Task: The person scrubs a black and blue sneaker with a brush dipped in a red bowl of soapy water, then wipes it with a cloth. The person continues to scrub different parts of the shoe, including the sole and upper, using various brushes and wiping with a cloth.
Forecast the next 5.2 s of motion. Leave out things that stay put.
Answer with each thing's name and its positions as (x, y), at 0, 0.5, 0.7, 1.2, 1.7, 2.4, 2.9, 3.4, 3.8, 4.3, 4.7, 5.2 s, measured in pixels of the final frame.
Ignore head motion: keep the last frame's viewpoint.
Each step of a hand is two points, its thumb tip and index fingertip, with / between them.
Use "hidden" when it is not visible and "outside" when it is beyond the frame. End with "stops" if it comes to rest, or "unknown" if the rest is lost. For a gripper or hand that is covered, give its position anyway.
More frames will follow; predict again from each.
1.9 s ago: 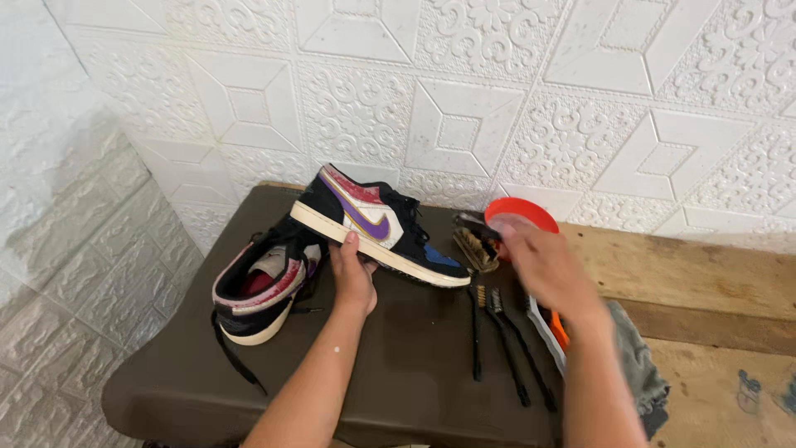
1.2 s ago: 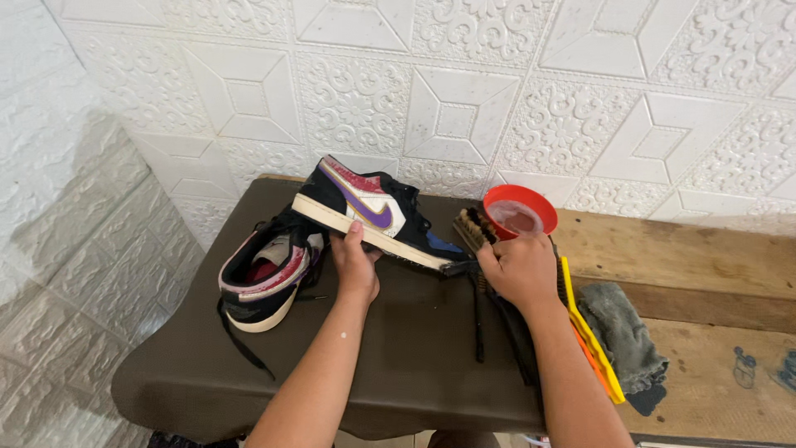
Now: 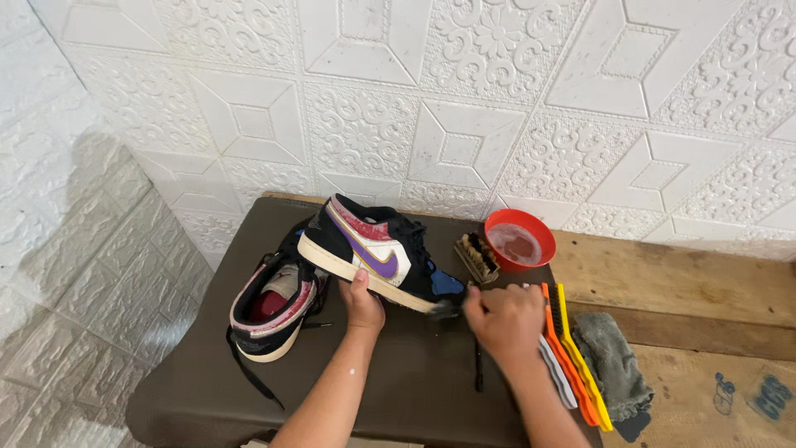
small black scrubbing brush: (459, 307) (422, 306) (453, 313) (457, 314) (419, 309) (458, 315) (448, 311) (447, 311) (450, 311) (464, 308) (453, 312) (424, 304)
left hand: (365, 269)/(347, 245) (365, 274)/(354, 247) (368, 275)/(367, 254) (374, 283)/(361, 257) (380, 276)/(359, 244) (375, 275)/(359, 244) (373, 275)/(357, 243) (374, 274)/(352, 244) (374, 276)/(352, 246) (378, 272)/(352, 242) (382, 278)/(361, 248) (376, 272)/(358, 244)
right hand: (475, 293)/(483, 312) (441, 286)/(457, 320) (469, 299)/(487, 332) (477, 305)/(479, 329) (438, 296)/(444, 318) (476, 301)/(479, 321) (467, 298)/(471, 322) (466, 297)/(470, 319) (464, 298)/(470, 322) (481, 296)/(486, 326) (471, 289)/(480, 320) (441, 282)/(453, 314)

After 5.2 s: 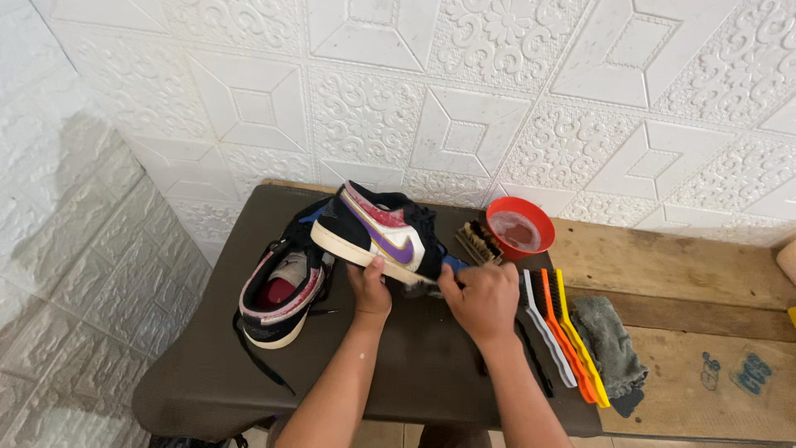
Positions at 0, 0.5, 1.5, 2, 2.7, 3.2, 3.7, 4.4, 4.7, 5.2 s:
black and blue sneaker with purple swoosh: (387, 239) (387, 233) (392, 236) (393, 241) (395, 241) (390, 242) (393, 239) (399, 241) (402, 246) (402, 248)
small black scrubbing brush: (434, 289) (414, 265) (408, 264) (426, 281) (412, 273) (401, 271) (401, 271) (410, 277) (437, 286) (436, 297)
left hand: (382, 259)/(362, 231) (386, 257)/(361, 227) (372, 258)/(351, 221) (368, 254)/(345, 233) (379, 261)/(351, 233) (354, 259)/(344, 232) (349, 265)/(348, 231) (372, 254)/(351, 233) (366, 259)/(356, 237) (363, 262)/(352, 237)
right hand: (450, 267)/(462, 298) (434, 240)/(448, 273) (427, 238)/(442, 265) (445, 258)/(457, 281) (430, 250)/(444, 281) (422, 249)/(431, 277) (422, 245)/(433, 269) (429, 256)/(439, 277) (453, 269)/(461, 293) (453, 278)/(463, 308)

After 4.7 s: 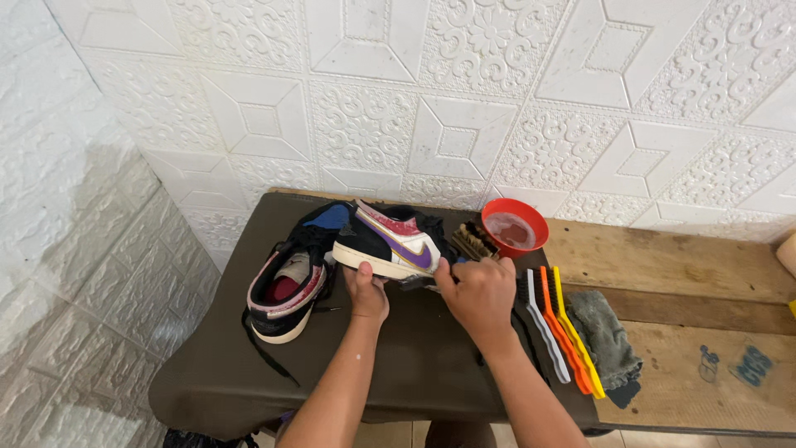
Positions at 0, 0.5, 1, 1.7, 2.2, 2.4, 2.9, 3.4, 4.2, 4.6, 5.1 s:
black and blue sneaker with purple swoosh: (399, 246) (400, 249) (399, 251) (396, 259) (396, 335) (400, 320) (390, 313) (396, 318) (399, 262) (402, 261) (406, 258)
small black scrubbing brush: (430, 281) (430, 291) (430, 290) (429, 295) (431, 373) (429, 355) (420, 341) (433, 351) (438, 280) (442, 282) (413, 282)
left hand: (365, 259)/(356, 240) (362, 262)/(352, 240) (362, 265)/(352, 241) (357, 278)/(347, 252) (346, 370)/(348, 337) (361, 348)/(352, 323) (355, 347)/(336, 320) (361, 360)/(339, 327) (365, 280)/(355, 260) (367, 283)/(360, 264) (365, 281)/(365, 265)
right hand: (445, 265)/(454, 288) (445, 273)/(456, 301) (449, 271)/(457, 300) (446, 271)/(456, 306) (444, 343)/(473, 378) (444, 328)/(473, 366) (434, 316)/(461, 354) (452, 329)/(467, 370) (454, 259)/(478, 293) (456, 261)/(474, 291) (428, 260)/(442, 286)

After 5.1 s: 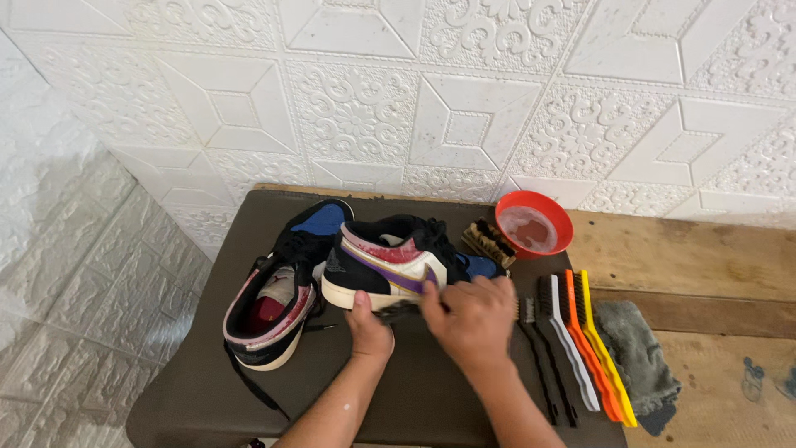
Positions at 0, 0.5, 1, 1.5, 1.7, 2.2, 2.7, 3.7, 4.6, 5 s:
small black scrubbing brush: (412, 309) (413, 310) (444, 306) (462, 304) (414, 310) (419, 307) (416, 301) (452, 308) (474, 303) (481, 303)
left hand: (360, 293)/(360, 273) (361, 288)/(353, 264) (362, 290)/(352, 270) (360, 286)/(354, 267) (359, 284)/(349, 264) (360, 285)/(354, 265) (356, 288)/(354, 264) (358, 284)/(350, 261) stops
right hand: (428, 282)/(445, 313) (434, 288)/(444, 317) (466, 288)/(475, 312) (483, 288)/(488, 313) (434, 289)/(441, 315) (442, 286)/(447, 319) (436, 280)/(447, 312) (476, 295)/(478, 321) (499, 292)/(497, 316) (502, 292)/(503, 311)

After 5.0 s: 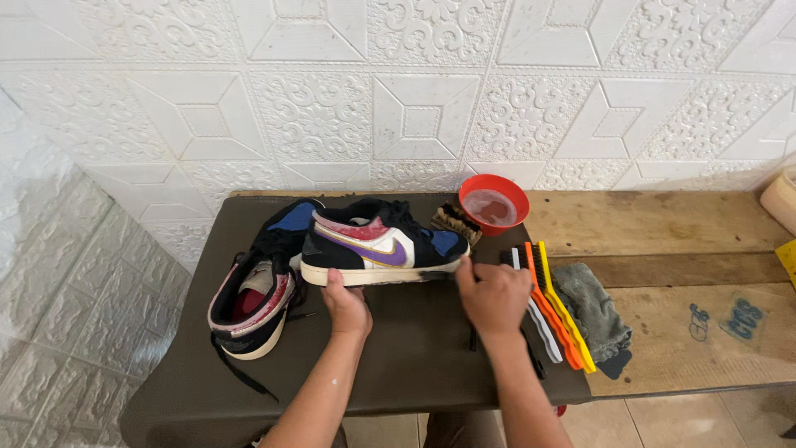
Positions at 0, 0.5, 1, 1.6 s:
left hand: (330, 270)/(325, 251) (321, 269)/(324, 252) (308, 276)/(313, 253) (309, 277)/(315, 251)
right hand: (467, 263)/(470, 281) (455, 261)/(459, 284) (463, 264)/(469, 286) (457, 274)/(466, 298)

